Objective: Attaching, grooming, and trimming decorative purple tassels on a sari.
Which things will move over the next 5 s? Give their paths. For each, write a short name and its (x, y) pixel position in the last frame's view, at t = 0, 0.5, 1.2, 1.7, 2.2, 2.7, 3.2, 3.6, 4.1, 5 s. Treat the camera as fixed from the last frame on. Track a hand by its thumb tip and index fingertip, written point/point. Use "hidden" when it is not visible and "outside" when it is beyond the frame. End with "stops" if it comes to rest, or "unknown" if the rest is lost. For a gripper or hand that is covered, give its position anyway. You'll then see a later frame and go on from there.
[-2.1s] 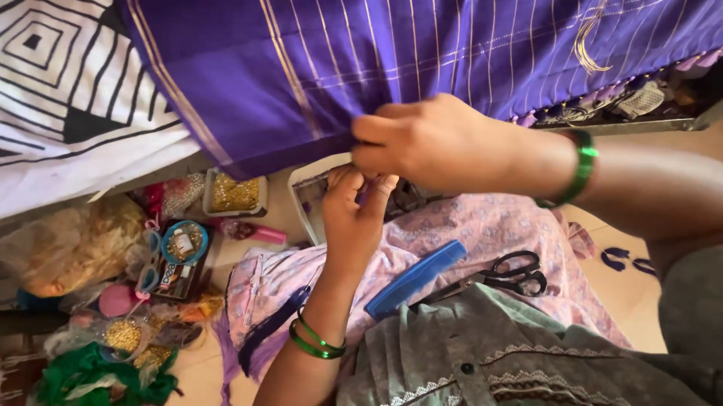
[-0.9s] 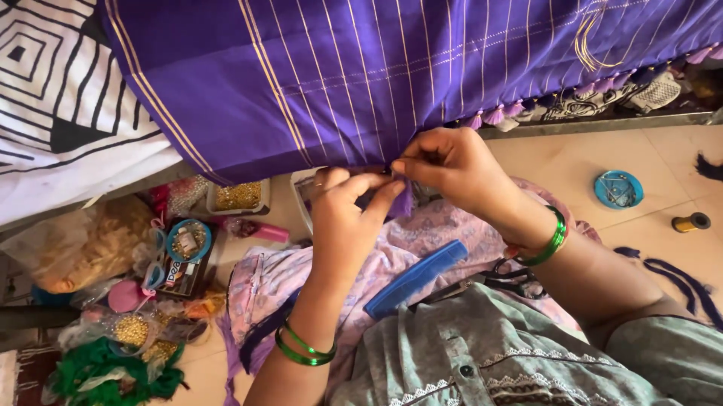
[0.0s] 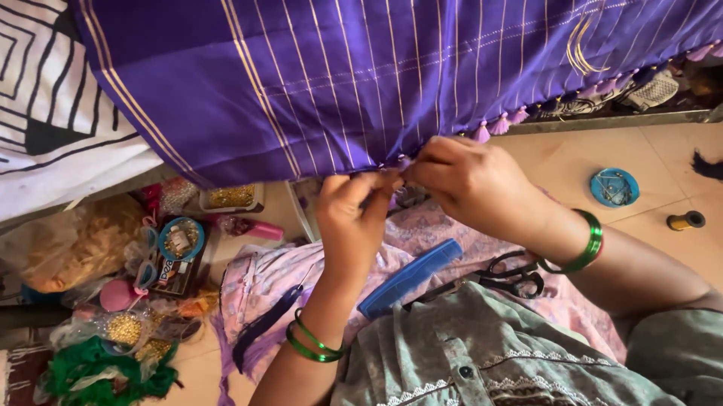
black-handled scissors: (493, 277) (493, 277) (493, 277) (493, 277) (493, 277) (493, 277) (493, 277) (493, 277) (493, 277) (512, 285)
lilac thread bundle with needle: (395, 194) (394, 206) (402, 175) (398, 187) (394, 199) (392, 192) (387, 201) (396, 198) (400, 204) (399, 186)
left hand: (391, 181)/(389, 174) (380, 180)/(378, 181) (389, 202)/(394, 191) (386, 169)/(404, 146) (372, 166)/(369, 169) (384, 169)/(385, 166) (372, 177)/(369, 174) (390, 184)/(387, 183) (371, 162)/(366, 169) (382, 191)/(379, 189)
right hand: (421, 182)/(411, 172) (400, 182)/(379, 168) (409, 143)/(405, 140) (414, 180)/(413, 169) (432, 176)/(406, 168) (415, 183)/(407, 173) (398, 175)/(377, 159) (411, 183)/(403, 166) (426, 158)/(434, 155) (545, 302)/(521, 280)

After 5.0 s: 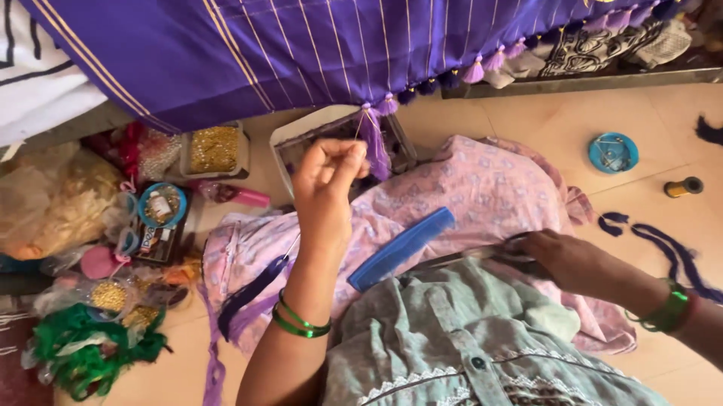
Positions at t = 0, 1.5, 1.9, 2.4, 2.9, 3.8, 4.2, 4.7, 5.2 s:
black-handled scissors: (497, 253) (515, 151) (501, 117) (480, 114) (501, 214) (502, 237) stops
lilac thread bundle with needle: (375, 147) (357, 130) (368, 148) (368, 158) (366, 242) (401, 168) (460, 143) (421, 198) (355, 219)
purple sari with gold stripes: (339, 51) (339, 51) (339, 51) (339, 51) (339, 51) (339, 51) (350, 40) (328, 17) (328, 17)
left hand: (358, 152)/(355, 150) (356, 99)/(358, 102) (360, 114)/(372, 110) (365, 126)/(374, 125) (365, 260)/(372, 260) (352, 145)/(327, 110) (371, 80)/(389, 92) (414, 190)/(418, 180) (349, 197)/(357, 185)
right hand: (529, 267)/(506, 247) (525, 195)/(533, 164) (511, 170)/(527, 125) (502, 149)/(509, 115) (528, 234)/(515, 213) (438, 148)/(437, 144) (481, 143)/(487, 132) (438, 204)/(440, 196) (436, 226)/(437, 211)

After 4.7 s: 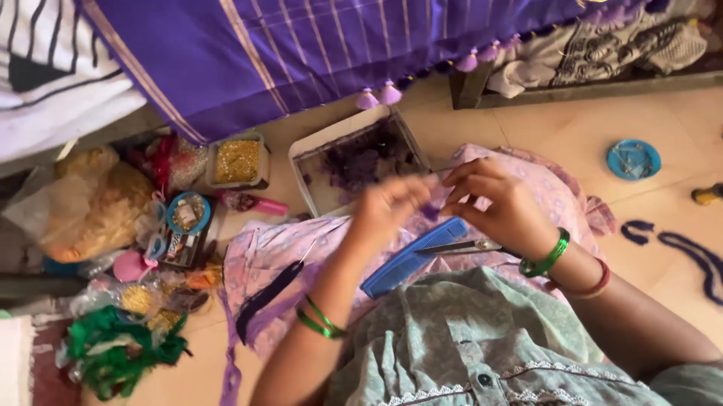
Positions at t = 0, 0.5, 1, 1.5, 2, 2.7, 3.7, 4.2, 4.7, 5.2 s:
blue plastic comb: (413, 256) (412, 250) (409, 252) (648, 214) (610, 160) (562, 166) (580, 150) (504, 193) (547, 167) (532, 191)
lilac thread bundle with needle: (433, 201) (367, 219) (401, 197) (596, 149) (518, 196) (518, 195) (511, 192) (516, 187) (506, 197) (501, 198)
left hand: (426, 192)/(431, 182) (361, 196)/(371, 185) (418, 169)/(419, 162) (593, 135)/(587, 132) (482, 212)/(481, 215) (483, 212)/(481, 215) (475, 213)/(473, 215) (469, 212)/(468, 213) (472, 217)/(469, 220) (464, 218)/(462, 220)
right hand: (449, 207)/(452, 199) (450, 232)/(452, 217) (426, 252)/(414, 239) (622, 235)/(640, 214) (586, 202)/(593, 197) (566, 196)/(576, 187) (564, 198)/(563, 190) (550, 212)/(546, 197) (551, 210)/(551, 197) (553, 217)/(551, 202)

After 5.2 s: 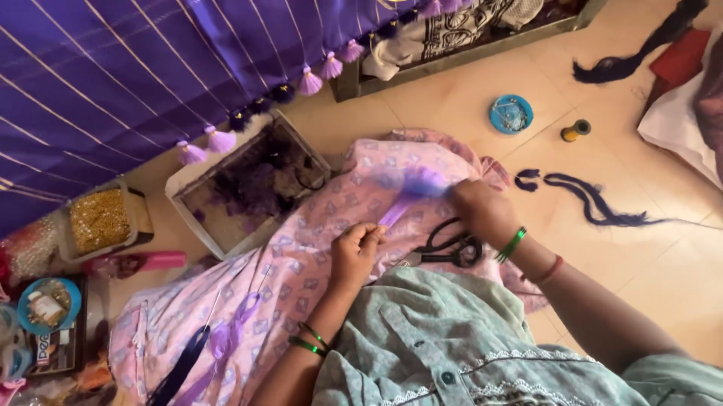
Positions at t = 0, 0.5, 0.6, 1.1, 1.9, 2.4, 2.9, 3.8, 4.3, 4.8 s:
blue plastic comb: (429, 187) (445, 180) (421, 207) (454, 168) (262, 328) stops
lilac thread bundle with needle: (408, 196) (405, 196) (409, 190) (404, 200) (313, 248) (353, 166) (262, 211) (263, 222) (254, 229) (244, 224)
purple sari with gold stripes: (147, 70) (147, 70) (147, 70) (147, 70) (147, 70) (147, 70) (227, 100) (219, 108) (214, 106) (212, 99)
left hand: (380, 227)/(380, 229) (378, 229)/(378, 232) (377, 230)/(377, 233) (377, 232)/(376, 237) (325, 247)/(308, 220) (296, 232)/(289, 231) (227, 174)/(247, 175) (236, 197)/(246, 195) (231, 198)/(239, 198) (226, 181)/(258, 189)
right hand: (461, 199)/(454, 185) (470, 191)/(463, 183) (468, 203)/(458, 192) (483, 188)/(483, 178) (323, 245)/(310, 239) (416, 88)/(385, 115) (286, 162)/(283, 166) (287, 174)/(275, 180) (274, 178)/(266, 179) (245, 189)/(242, 188)

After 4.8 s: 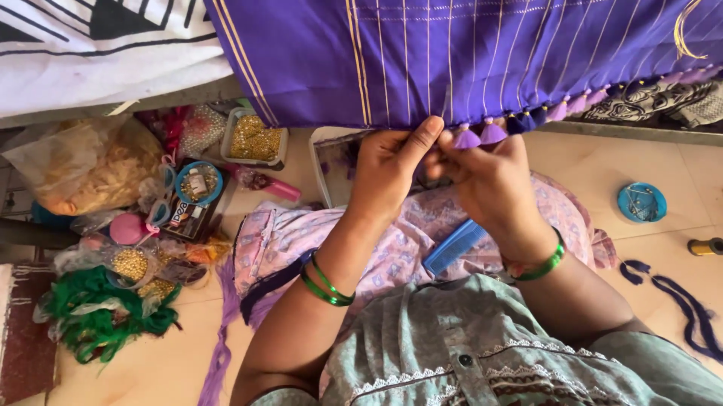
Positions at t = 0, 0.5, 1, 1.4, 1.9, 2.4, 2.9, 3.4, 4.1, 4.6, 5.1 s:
blue plastic comb: (462, 242) (462, 242) (462, 242) (462, 242) (462, 242) (462, 242) (462, 242) (472, 230) (539, 150) (536, 120) (517, 157)
lilac thread bundle with needle: (423, 167) (428, 159) (440, 155) (434, 163) (506, 67) (428, 175) (444, 170) (410, 163) (417, 151) (405, 160) (415, 159)
purple sari with gold stripes: (435, 62) (439, 55) (432, 54) (428, 57) (428, 60) (423, 63) (436, 58) (421, 70) (420, 52) (416, 60) (418, 58)
left hand: (433, 126)/(444, 145) (437, 124)/(448, 141) (429, 126)/(446, 151) (431, 118)/(449, 135) (429, 122)/(444, 137) (432, 148)/(438, 158) (415, 140)/(413, 131) (425, 126)/(421, 102) (420, 118)/(418, 128) stops
right hand: (445, 138)/(442, 137) (468, 116)/(476, 116) (486, 92)/(493, 94) (499, 80)/(511, 79) outside (443, 242)/(437, 231) (443, 127)/(432, 133) (464, 233)/(453, 217) (490, 167)/(465, 162) (485, 152)/(465, 143) (486, 162)/(459, 166)

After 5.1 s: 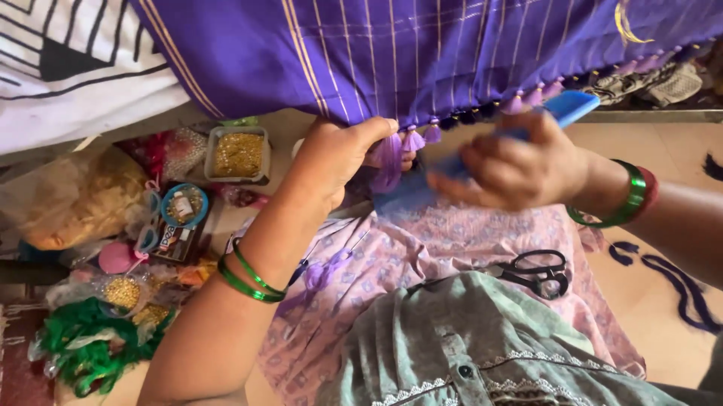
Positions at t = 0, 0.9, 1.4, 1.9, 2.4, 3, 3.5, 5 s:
blue plastic comb: (486, 158) (481, 211) (444, 253) stops
lilac thread bundle with needle: (389, 164) (394, 160) (397, 166) (404, 188) (404, 184) (404, 178) (429, 173) (406, 170)
purple sari with gold stripes: (378, 59) (382, 58) (377, 51) (394, 56) (381, 57) (385, 54) (388, 58) (403, 62)
left hand: (391, 124)/(394, 129) (394, 131)/(394, 133) (399, 173)/(408, 174) (410, 157)/(418, 158) (408, 159)/(407, 152) (405, 155)/(405, 157) (403, 148)/(411, 154) (408, 147)/(414, 156)
right hand: (460, 161)/(430, 169) (464, 228)/(438, 231) (419, 144)/(408, 152) (421, 179)/(413, 184) (625, 93)/(652, 76) (580, 152)/(577, 150) (511, 214)/(507, 211) (532, 197)/(508, 170)

